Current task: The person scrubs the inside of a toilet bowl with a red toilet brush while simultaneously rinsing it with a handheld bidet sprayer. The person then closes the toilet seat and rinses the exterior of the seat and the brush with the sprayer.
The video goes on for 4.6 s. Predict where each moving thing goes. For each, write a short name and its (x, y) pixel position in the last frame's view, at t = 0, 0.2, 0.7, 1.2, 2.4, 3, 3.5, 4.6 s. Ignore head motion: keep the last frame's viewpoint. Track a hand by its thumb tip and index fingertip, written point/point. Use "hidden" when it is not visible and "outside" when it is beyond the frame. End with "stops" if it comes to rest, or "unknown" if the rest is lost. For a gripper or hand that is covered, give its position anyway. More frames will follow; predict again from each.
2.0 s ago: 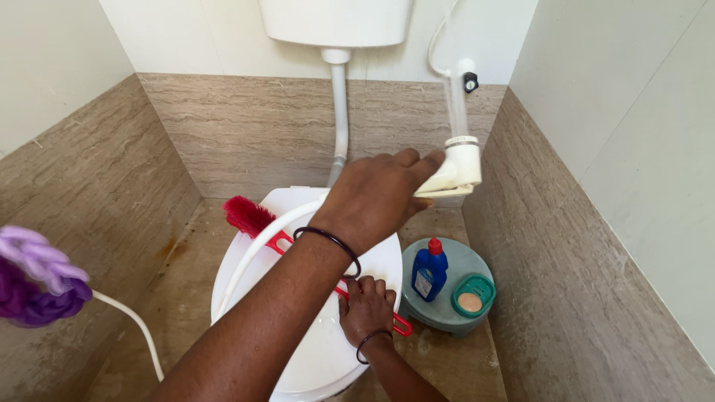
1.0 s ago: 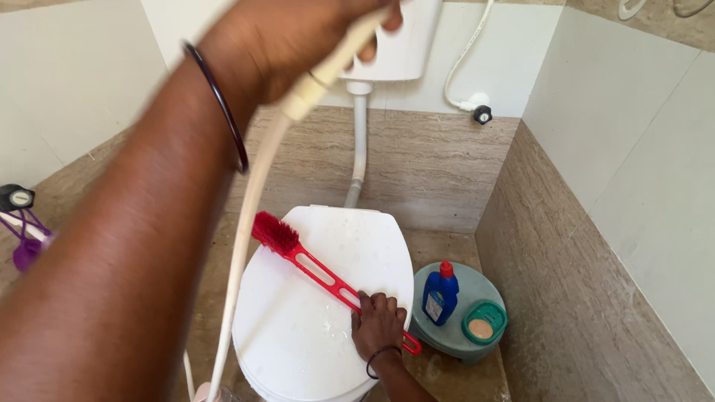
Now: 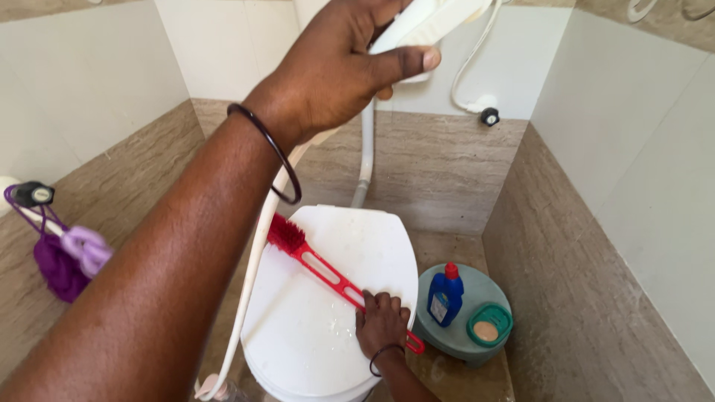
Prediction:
white handheld bidet sprayer: (416, 25) (325, 120) (335, 96) (343, 75) (386, 277) (380, 279) (408, 256) (308, 255)
left hand: (439, 55)/(437, 4) (422, 54)/(399, 54) (423, 49)/(409, 46) (358, 107)/(348, 79) (384, 305)/(389, 266) (394, 300)/(375, 265) (351, 331)/(343, 342) (335, 347)/(311, 316)
right hand: (358, 312)/(366, 292) (359, 312)/(367, 293) (357, 313)/(365, 293) (355, 312)/(364, 292) (355, 318)/(364, 308) (374, 286)/(353, 275) (447, 258)/(400, 239) (297, 281)/(310, 249)

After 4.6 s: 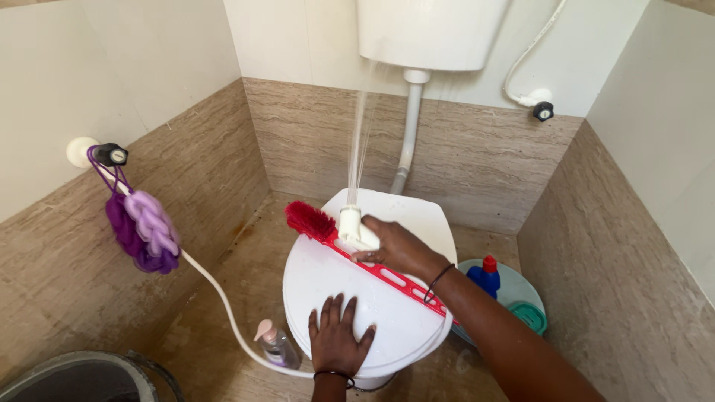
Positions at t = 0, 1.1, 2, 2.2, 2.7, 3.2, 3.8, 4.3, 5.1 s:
white handheld bidet sprayer: (360, 234) (350, 245) (290, 209) (285, 202) (284, 187) (300, 177) (297, 201) (288, 207) (277, 182)
right hand: (350, 258)/(360, 229) (337, 270)/(351, 242) (274, 240)/(300, 210) (263, 225)/(291, 197) (269, 211)/(290, 176) (291, 209)/(313, 182) (290, 230)/(309, 200) (282, 238)/(306, 206) (267, 218)/(294, 186)

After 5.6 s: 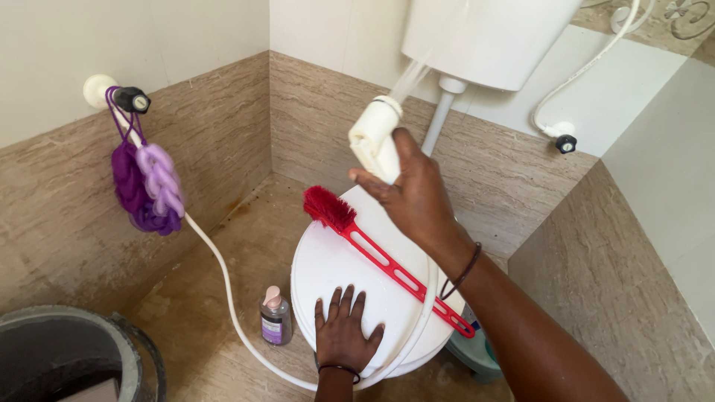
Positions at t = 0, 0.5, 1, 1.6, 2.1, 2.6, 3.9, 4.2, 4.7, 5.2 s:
white handheld bidet sprayer: (378, 145) (379, 178) (393, 213) (385, 251) (379, 259) (385, 274) (361, 254) (373, 244) (384, 243) (401, 236)
right hand: (354, 171)/(374, 149) (353, 204)/(372, 179) (375, 232)/(386, 204) (371, 273)/(384, 249) (360, 275)/(376, 255) (364, 262)/(371, 255) (341, 276)/(354, 244) (346, 273)/(363, 247) (354, 275)/(369, 231) (373, 268)/(389, 227)

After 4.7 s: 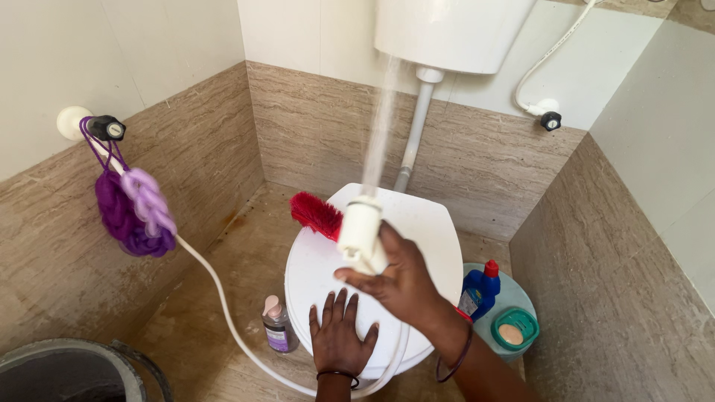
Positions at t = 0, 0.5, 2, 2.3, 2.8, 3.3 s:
white handheld bidet sprayer: (363, 241) (378, 233) (570, 221) (550, 225) (516, 238) (505, 274)
right hand: (336, 277)/(347, 230) (353, 268)/(366, 225) (605, 221)/(566, 204) (581, 226)/(550, 198) (550, 223)/(517, 213) (517, 247)/(513, 250)

